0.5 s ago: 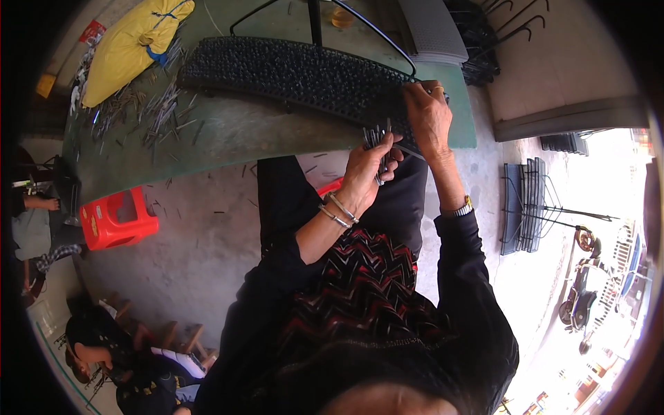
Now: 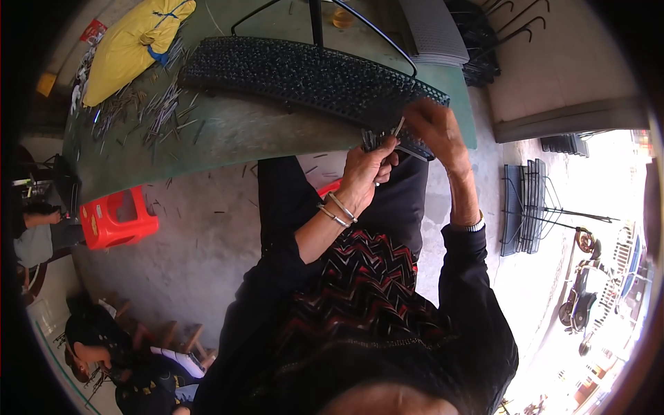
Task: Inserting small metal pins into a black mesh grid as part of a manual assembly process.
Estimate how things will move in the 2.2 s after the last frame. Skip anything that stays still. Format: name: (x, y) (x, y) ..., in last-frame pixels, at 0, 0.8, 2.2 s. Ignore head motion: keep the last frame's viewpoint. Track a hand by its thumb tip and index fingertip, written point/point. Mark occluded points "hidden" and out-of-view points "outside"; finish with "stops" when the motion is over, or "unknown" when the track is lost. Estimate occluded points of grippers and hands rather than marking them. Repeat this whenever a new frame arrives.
right hand: (408, 113)/(407, 112) (397, 114)/(396, 107) (404, 97)/(406, 89)

